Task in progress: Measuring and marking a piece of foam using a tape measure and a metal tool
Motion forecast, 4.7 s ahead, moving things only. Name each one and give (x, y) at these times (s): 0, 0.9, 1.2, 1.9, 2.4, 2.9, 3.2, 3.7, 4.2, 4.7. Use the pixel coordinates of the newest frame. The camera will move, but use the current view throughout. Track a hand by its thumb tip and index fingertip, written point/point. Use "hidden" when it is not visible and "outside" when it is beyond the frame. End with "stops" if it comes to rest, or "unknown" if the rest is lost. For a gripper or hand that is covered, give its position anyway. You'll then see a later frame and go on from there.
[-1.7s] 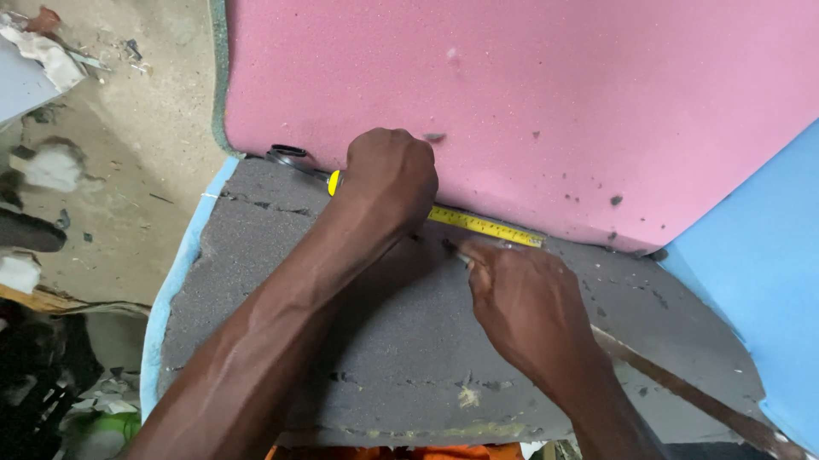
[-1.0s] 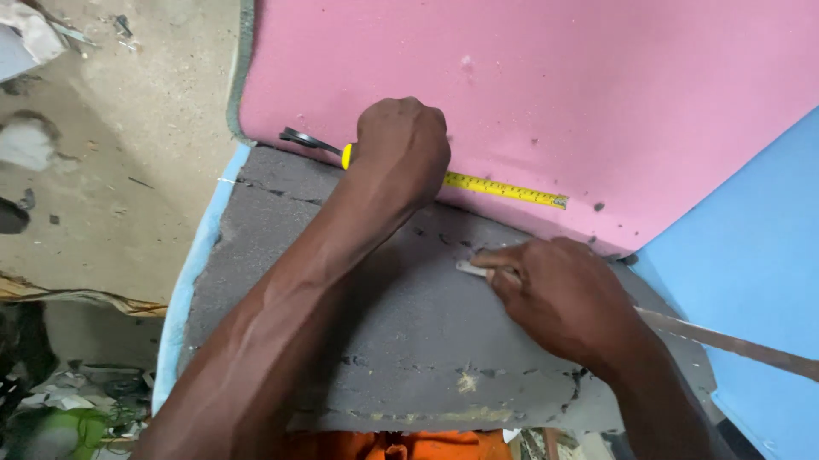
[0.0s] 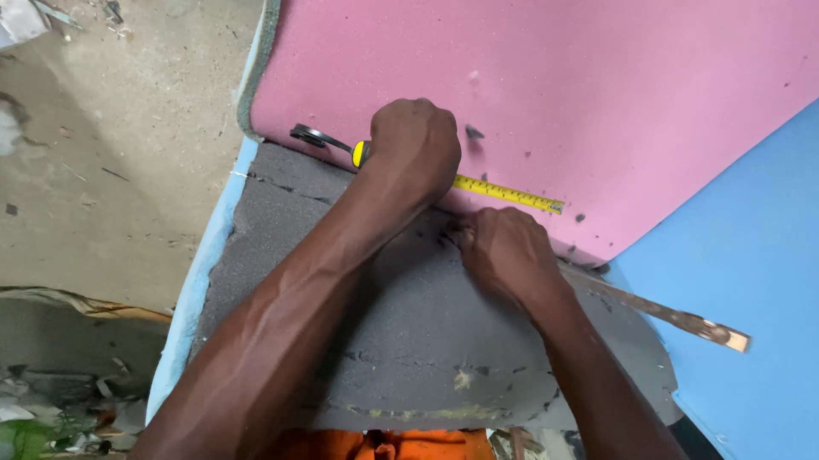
yellow tape measure: (466, 184) (455, 184) (426, 177) (335, 193) (327, 184) (344, 171) (359, 170) (364, 160) (364, 156) (356, 154)
long metal saw blade: (596, 286) (649, 382) (591, 287) (565, 286) (544, 302) (533, 268) (553, 305) (535, 280) (513, 257) (501, 246)
left hand: (436, 138)/(438, 142) (420, 144)/(429, 144) (368, 141)/(372, 146) (283, 163)/(293, 184) (290, 130)/(292, 145) (301, 108)/(305, 123) (315, 112)/(326, 137) (304, 126)/(320, 122) (322, 113)/(321, 131) (303, 117)/(316, 116)
right hand: (461, 236)/(469, 237) (494, 297)/(474, 280) (570, 266)/(566, 235) (544, 264)/(541, 243) (401, 227)/(381, 204) (381, 212)/(364, 200) (375, 240)/(358, 225) (363, 219)/(353, 206) (360, 201)/(351, 194) (356, 190)/(378, 183)

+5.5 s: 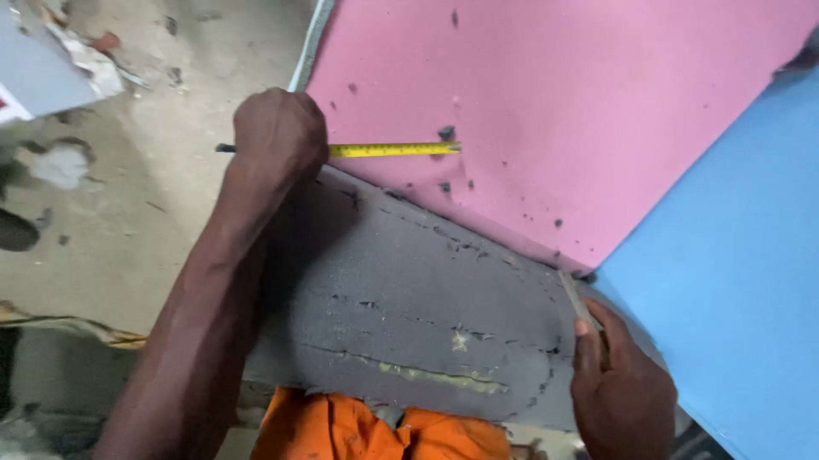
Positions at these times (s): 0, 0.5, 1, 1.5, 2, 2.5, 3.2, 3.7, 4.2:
yellow tape measure: (346, 151) (528, 230) (504, 252) (488, 252) (487, 257) (486, 253) (489, 256) stops
long metal saw blade: (586, 319) (621, 335) (619, 345) (617, 346) (620, 345) (619, 344) (618, 352) (622, 347) (685, 357)
left hand: (309, 121)/(303, 137) (500, 206)/(500, 213) (488, 234)/(487, 244) (474, 238)/(466, 237) (471, 239)/(465, 238) (472, 237)/(464, 239) (476, 243)/(470, 240) stops
right hand: (584, 324)/(589, 301) (618, 332)/(612, 340) (621, 348)/(610, 355) (620, 351)/(609, 357) (624, 349)/(612, 356) (623, 350)/(610, 356) (619, 355)/(611, 359) (625, 349)/(615, 355) (603, 297)/(594, 279)

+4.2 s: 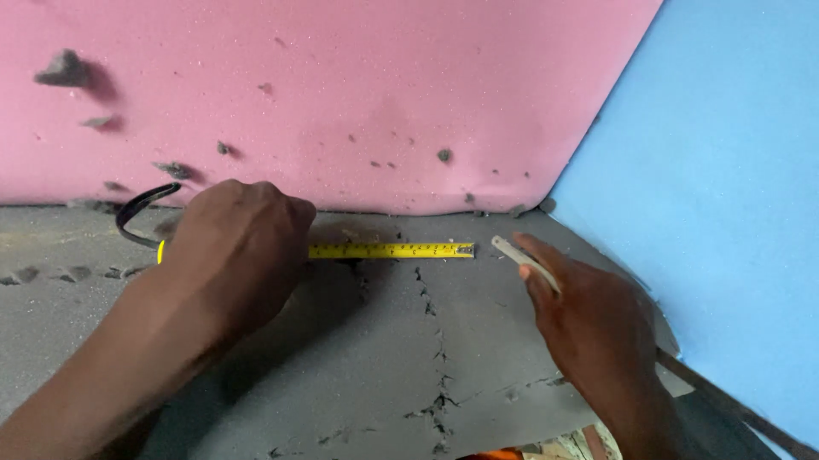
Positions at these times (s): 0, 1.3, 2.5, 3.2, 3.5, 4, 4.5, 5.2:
yellow tape measure: (326, 252) (327, 229) (444, 229) (445, 241) (448, 241) (449, 247) (448, 248) (451, 242)
long metal saw blade: (674, 365) (668, 310) (619, 310) (618, 296) (618, 294) (618, 295) (753, 385) (761, 346)
left hand: (280, 243)/(284, 239) (275, 218)/(281, 224) (397, 227)/(403, 223) (414, 224)/(411, 225) (415, 222)/(413, 228) (419, 233)/(408, 237) (421, 212)/(409, 235) (418, 212)/(409, 235)
right hand: (527, 271)/(517, 235) (498, 248)/(496, 230) (615, 303)/(603, 298) (614, 293)/(597, 296) (615, 294)/(599, 295) (612, 295)/(598, 295) (630, 260)/(621, 228) (615, 247)/(601, 240)

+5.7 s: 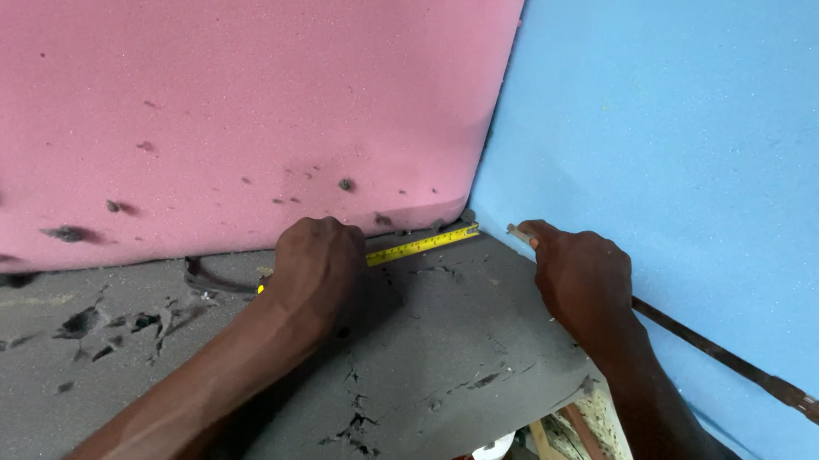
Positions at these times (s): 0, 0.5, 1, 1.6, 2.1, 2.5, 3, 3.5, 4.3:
yellow tape measure: (380, 257) (377, 261) (360, 258) (363, 250) (362, 245) (358, 248) (353, 245) (350, 248) (347, 249)
long metal saw blade: (663, 319) (666, 324) (686, 325) (637, 199) (553, 118) (537, 133) (524, 129) (516, 136) (527, 132)
left hand: (345, 244)/(342, 260) (352, 243)/(341, 259) (338, 246)/(330, 268) (347, 255)/(354, 238) (347, 244)/(353, 238) (332, 242)/(331, 255) (329, 257)/(344, 229) (325, 252)/(325, 242) (316, 263)/(313, 248)
right hand: (538, 244)/(529, 231) (544, 245)/(539, 234) (557, 259)/(534, 245) (534, 250)/(527, 254) (504, 228)/(519, 232) (498, 234)/(527, 249) (480, 241)/(503, 254) (488, 241)/(512, 250) (451, 231)/(470, 240)

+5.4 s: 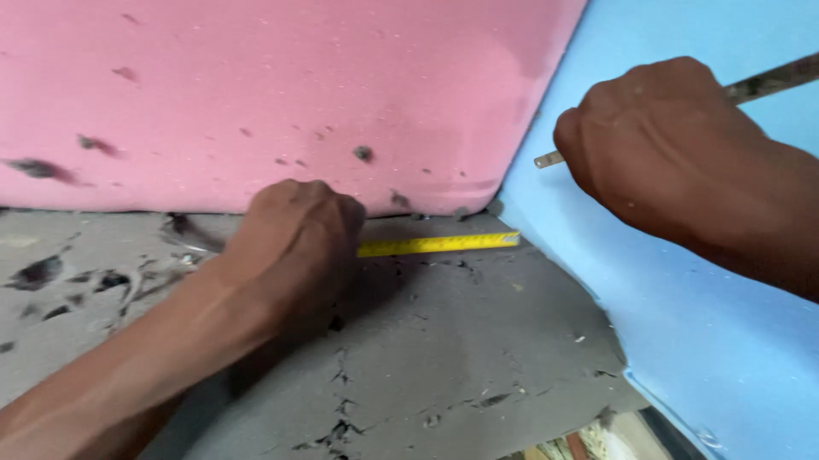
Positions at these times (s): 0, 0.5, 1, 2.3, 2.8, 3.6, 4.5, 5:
yellow tape measure: (374, 249) (383, 253) (384, 249) (396, 256) (400, 251) (404, 230) outside outside
long metal saw blade: (745, 91) (724, 102) outside (751, 340) (706, 296) (541, 374) outside outside
left hand: (335, 233)/(338, 245) (351, 234)/(350, 245) (353, 221)/(344, 230) (366, 215)/(358, 239) (368, 231)/(363, 233) (401, 212)/(371, 204) outside outside
right hand: (605, 144)/(622, 171) (581, 140)/(600, 168) (583, 178)/(572, 177) (562, 284)/(549, 289) (539, 247)/(523, 242) (556, 389)/(529, 395) (567, 403)/(542, 395) (568, 399)/(540, 392)

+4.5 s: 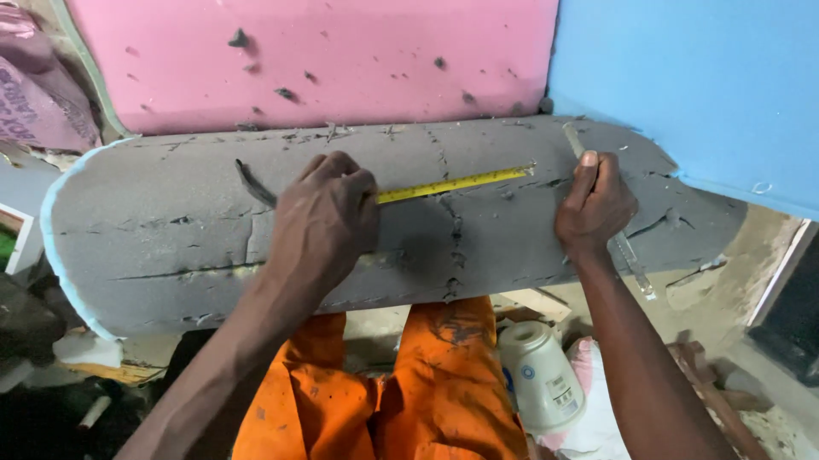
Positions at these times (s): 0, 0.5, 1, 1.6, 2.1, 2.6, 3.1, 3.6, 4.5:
yellow tape measure: (393, 195) (403, 194) (390, 183) (417, 189) stops
long metal saw blade: (618, 238) (616, 236) (622, 238) (620, 239) (620, 239) (620, 236) (619, 238) (627, 250) (651, 344)
left hand: (376, 194)/(369, 197) (387, 193)/(383, 196) (366, 188)/(365, 190) (400, 195)/(397, 191) (401, 185)/(398, 189) (403, 183)/(397, 186) (402, 184)/(394, 188) (412, 172)/(401, 180) (406, 189)/(401, 189)
right hand: (593, 155)/(582, 174) (593, 152)/(580, 171) (597, 155)/(582, 175) (595, 152)/(580, 171) (593, 152)/(581, 171) (596, 152)/(581, 172) (591, 152)/(580, 172) (596, 151)/(585, 171) (564, 232)/(569, 240)

